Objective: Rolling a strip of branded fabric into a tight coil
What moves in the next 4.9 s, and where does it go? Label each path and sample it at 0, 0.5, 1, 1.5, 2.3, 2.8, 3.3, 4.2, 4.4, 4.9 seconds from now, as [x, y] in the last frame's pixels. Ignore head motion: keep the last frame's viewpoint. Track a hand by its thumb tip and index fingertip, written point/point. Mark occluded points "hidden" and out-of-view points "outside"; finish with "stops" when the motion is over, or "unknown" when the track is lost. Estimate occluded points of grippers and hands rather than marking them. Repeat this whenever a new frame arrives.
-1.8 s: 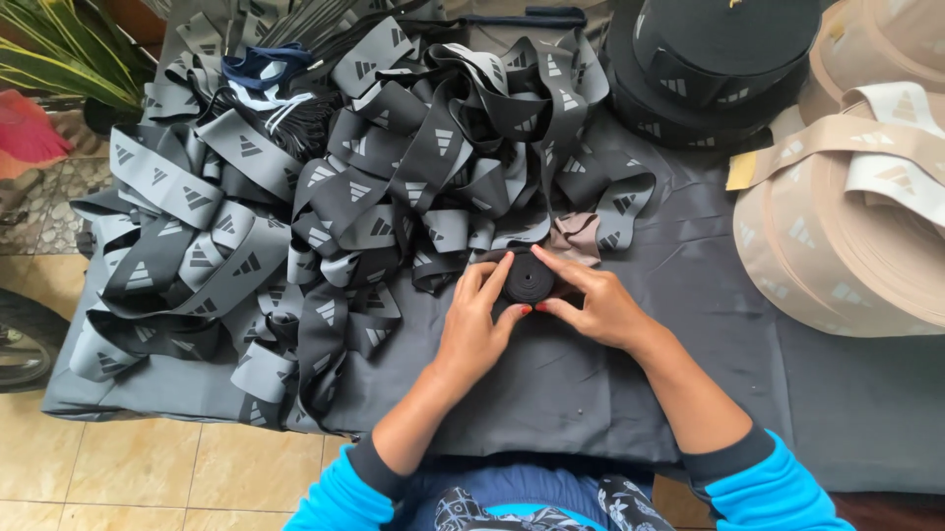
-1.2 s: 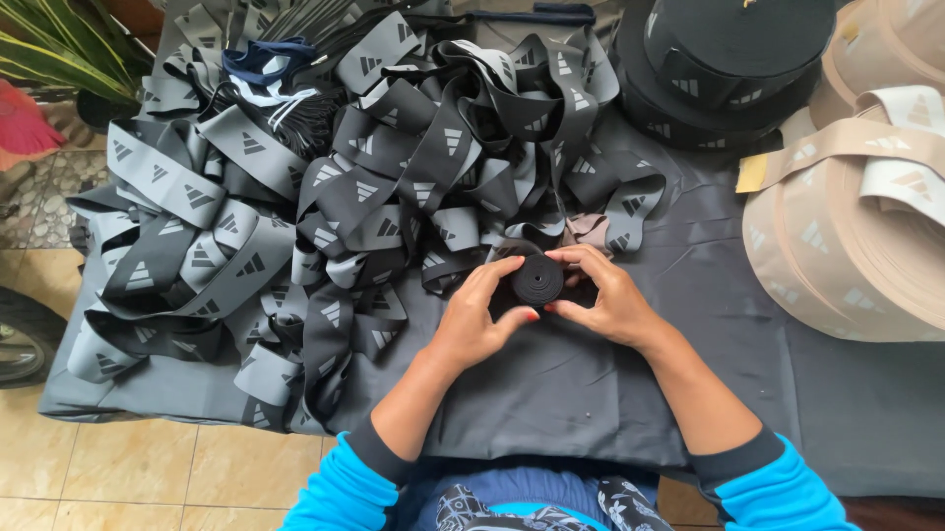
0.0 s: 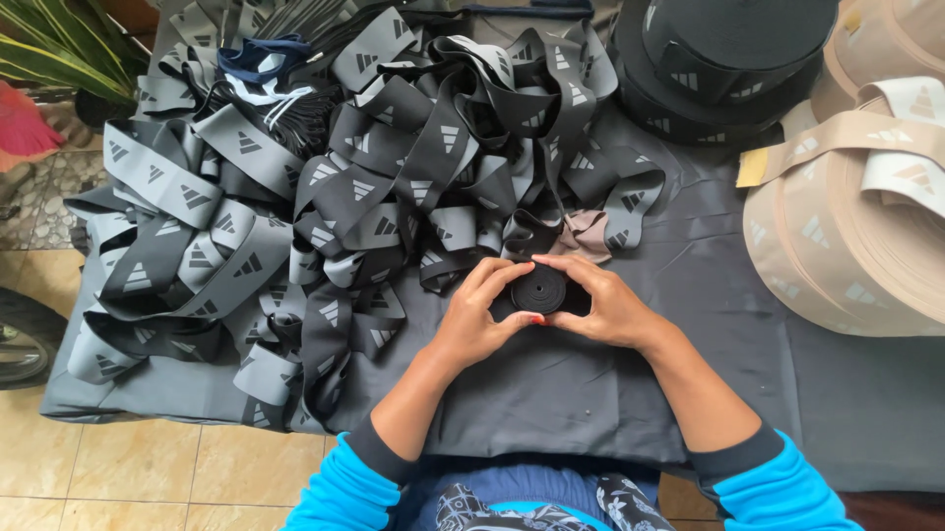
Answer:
left hand: [540, 314]/[533, 265] [529, 310]/[521, 265] [538, 314]/[531, 261] [534, 312]/[525, 270] [539, 310]/[529, 264] [528, 302]/[522, 265] [522, 295]/[522, 264] [529, 305]/[520, 250] [528, 305]/[521, 251] [543, 316]/[523, 269]

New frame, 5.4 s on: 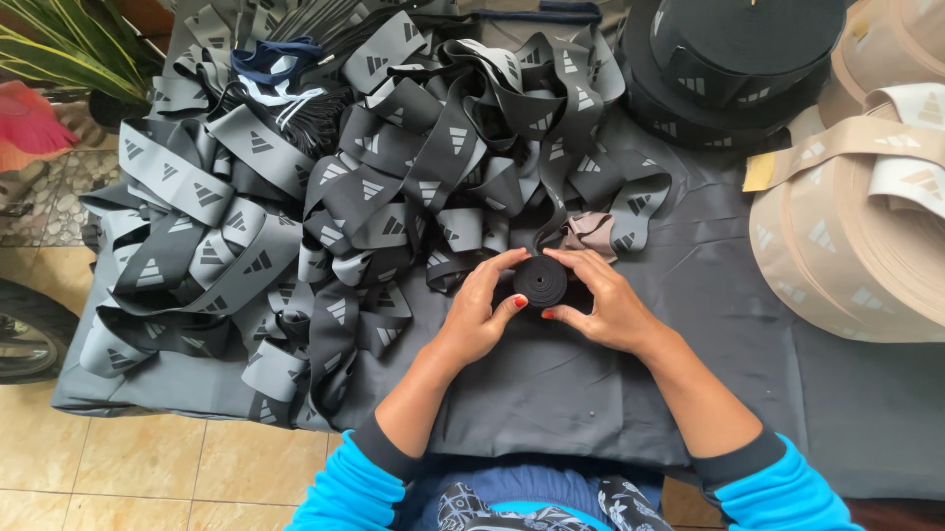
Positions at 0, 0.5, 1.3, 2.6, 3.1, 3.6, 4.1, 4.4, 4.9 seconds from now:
left hand: [526, 295]/[526, 253] [539, 307]/[527, 259] [557, 327]/[550, 261] [537, 295]/[526, 249] [546, 305]/[523, 246] [548, 305]/[524, 262] [533, 293]/[535, 256] [541, 299]/[529, 262] [541, 308]/[530, 255]

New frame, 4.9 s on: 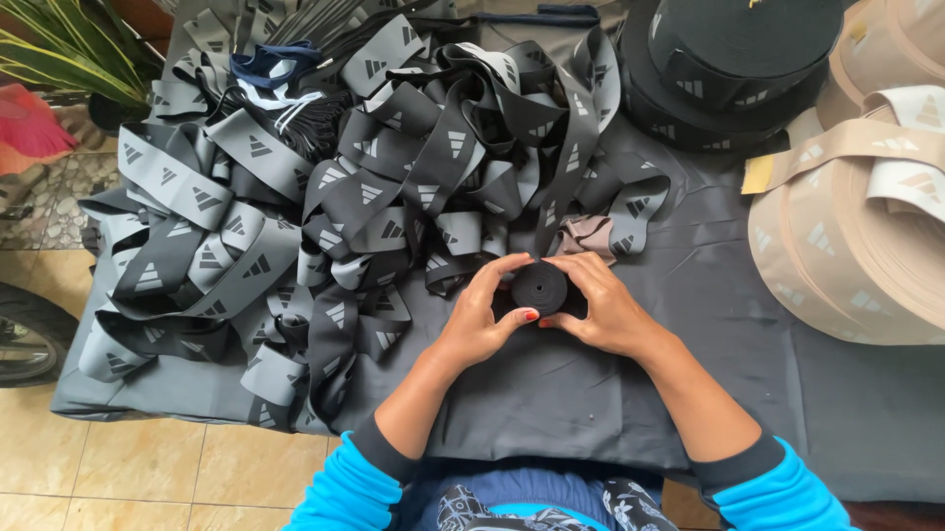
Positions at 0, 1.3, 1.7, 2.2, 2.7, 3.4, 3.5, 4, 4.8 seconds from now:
black coil of branded fabric strip: [539, 288] [539, 282] [540, 284] [544, 285] [536, 286] [533, 283] [533, 281] [535, 286] [530, 309]
small crumpled dusty-pink cloth: [586, 236] [586, 236] [586, 236] [586, 236] [586, 236] [586, 236] [586, 236] [586, 236] [660, 204]
left hand: [538, 313]/[527, 260] [542, 312]/[524, 263] [536, 307]/[526, 261] [537, 303]/[532, 260] [551, 313]/[532, 259] [532, 309]/[527, 260] [530, 305]/[517, 253] [557, 325]/[529, 254] [546, 337]/[549, 288]
right hand: [543, 319]/[546, 266] [539, 312]/[552, 264] [542, 316]/[549, 260] [539, 318]/[561, 267] [538, 318]/[553, 266] [544, 304]/[550, 263] [543, 304]/[552, 264] [541, 313]/[563, 276] [610, 236]/[626, 215]

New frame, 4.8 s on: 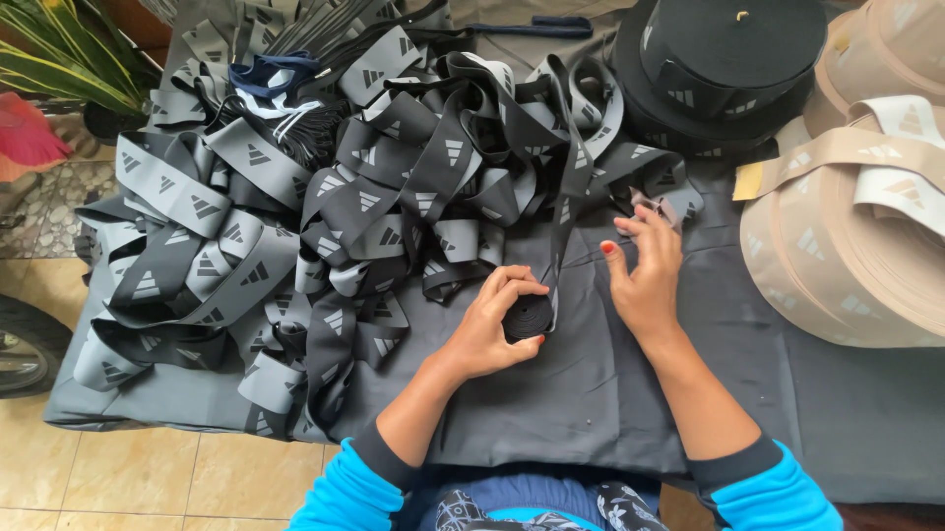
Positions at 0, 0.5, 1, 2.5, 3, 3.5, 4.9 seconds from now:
black coil of branded fabric strip: [526, 314] [522, 307] [523, 309] [521, 302] [523, 299] [531, 294] [533, 293]
left hand: [541, 342]/[544, 293] [533, 337]/[530, 263] [535, 338]/[529, 262] [535, 332]/[523, 265] [531, 334]/[516, 258] [535, 326]/[520, 267] [543, 323]/[526, 265]
right hand: [604, 242]/[619, 222] [549, 323]/[555, 318] [564, 286]/[557, 285] [546, 302]/[544, 288] [544, 321]/[539, 276] [535, 325]/[538, 267] [536, 330]/[536, 268]

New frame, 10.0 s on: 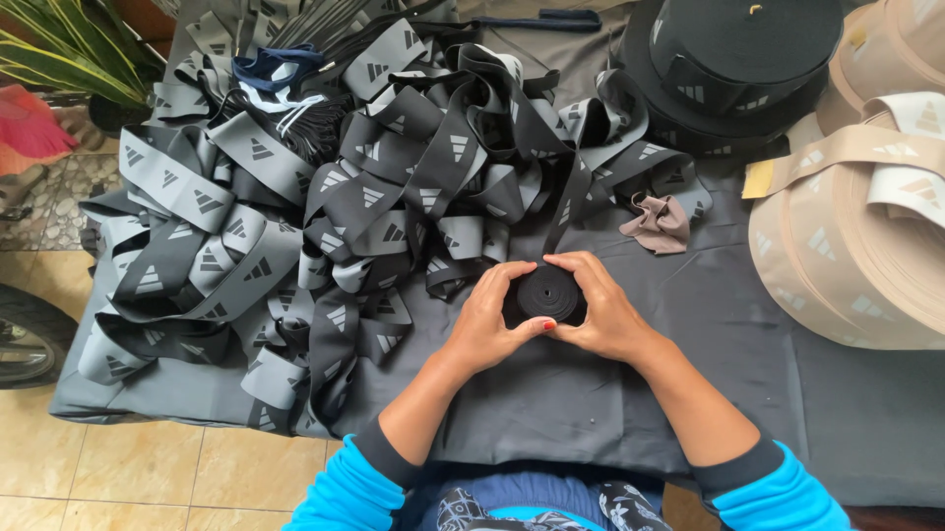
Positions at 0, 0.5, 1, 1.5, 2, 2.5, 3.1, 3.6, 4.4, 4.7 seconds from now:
left hand: [550, 324]/[534, 266] [550, 319]/[539, 264] [543, 315]/[534, 258] [549, 321]/[530, 271] [544, 311]/[529, 263] [536, 305]/[534, 268] [548, 319]/[535, 264] stops

